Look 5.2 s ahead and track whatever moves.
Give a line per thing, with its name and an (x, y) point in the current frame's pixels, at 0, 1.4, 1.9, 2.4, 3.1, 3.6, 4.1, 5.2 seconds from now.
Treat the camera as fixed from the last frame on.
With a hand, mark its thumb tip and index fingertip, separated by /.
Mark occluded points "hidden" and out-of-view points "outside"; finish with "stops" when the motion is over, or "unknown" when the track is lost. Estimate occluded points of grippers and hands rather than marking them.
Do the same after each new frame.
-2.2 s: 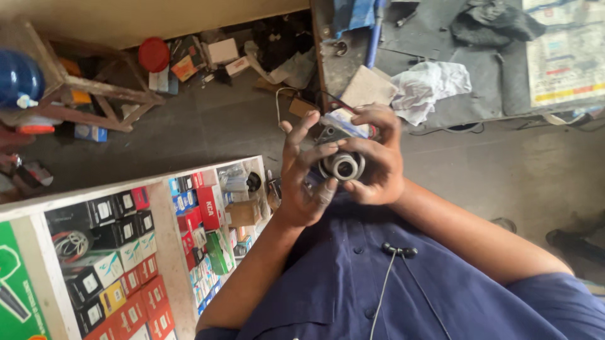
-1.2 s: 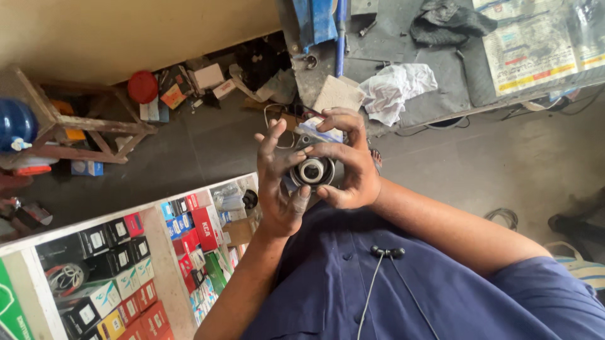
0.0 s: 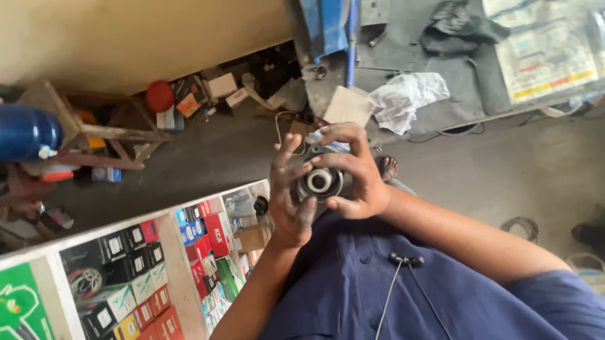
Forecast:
dark grey rag: (459, 33) (440, 40) (427, 53) stops
dark blue toothbrush: hidden (462, 45) (462, 45) (462, 45) (458, 48) hidden hidden (508, 74)
round metal cup part: hidden outside outside outside (541, 70) (530, 65) (528, 64) (527, 69)
left hand: (312, 197)/(307, 164) (386, 74)/(389, 55) (407, 108)/(410, 84) (428, 132)/(433, 112) (423, 68)/(426, 55) outside outside (473, 111)/(485, 83)
right hand: (328, 205)/(318, 159) (497, 74)/(492, 63) unknown

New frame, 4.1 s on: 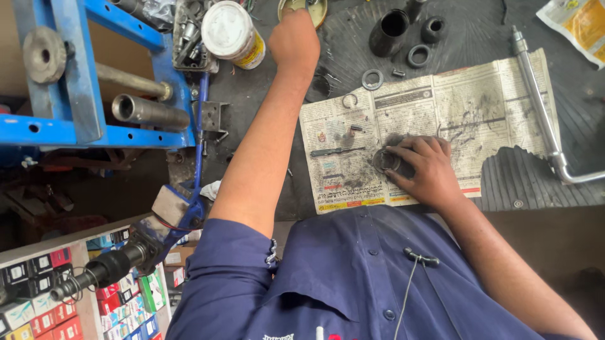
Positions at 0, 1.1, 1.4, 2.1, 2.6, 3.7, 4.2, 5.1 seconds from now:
left hand: (304, 16)/(304, 15) (345, 191)/(354, 169) (336, 198)/(352, 176) (341, 204)/(348, 174) (339, 206)/(347, 177) (342, 209)/(350, 180) (339, 204)/(347, 173) (351, 199)/(358, 165)

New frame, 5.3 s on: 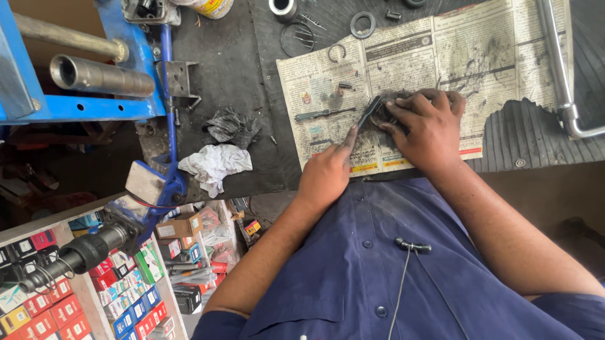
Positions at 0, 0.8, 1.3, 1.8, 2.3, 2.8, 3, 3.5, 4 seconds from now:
dark blue toothbrush: (361, 121) (364, 119) (363, 121) (367, 114) (362, 118) (349, 117) (359, 123) (366, 110) (364, 116)
left hand: (345, 161)/(354, 124) (346, 160)/(356, 125) (345, 163)/(354, 128) (348, 156)/(357, 122) (346, 158)/(354, 119) (335, 153)/(340, 119) (341, 164)/(348, 129) (350, 151)/(357, 115) (345, 156)/(355, 122)
right hand: (386, 125)/(390, 106) (393, 123)/(393, 104) (391, 123)/(393, 103) (387, 123)/(391, 104) (388, 124)/(397, 100) (395, 114)/(400, 108) (384, 124)/(392, 102) (381, 121)/(390, 96) (378, 121)/(387, 96)

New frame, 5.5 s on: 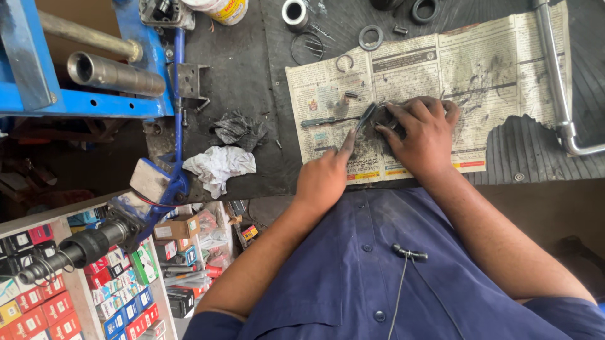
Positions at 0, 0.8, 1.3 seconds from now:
right hand: (381, 130)/(390, 106) (389, 132)/(399, 110) (382, 134)/(398, 118)

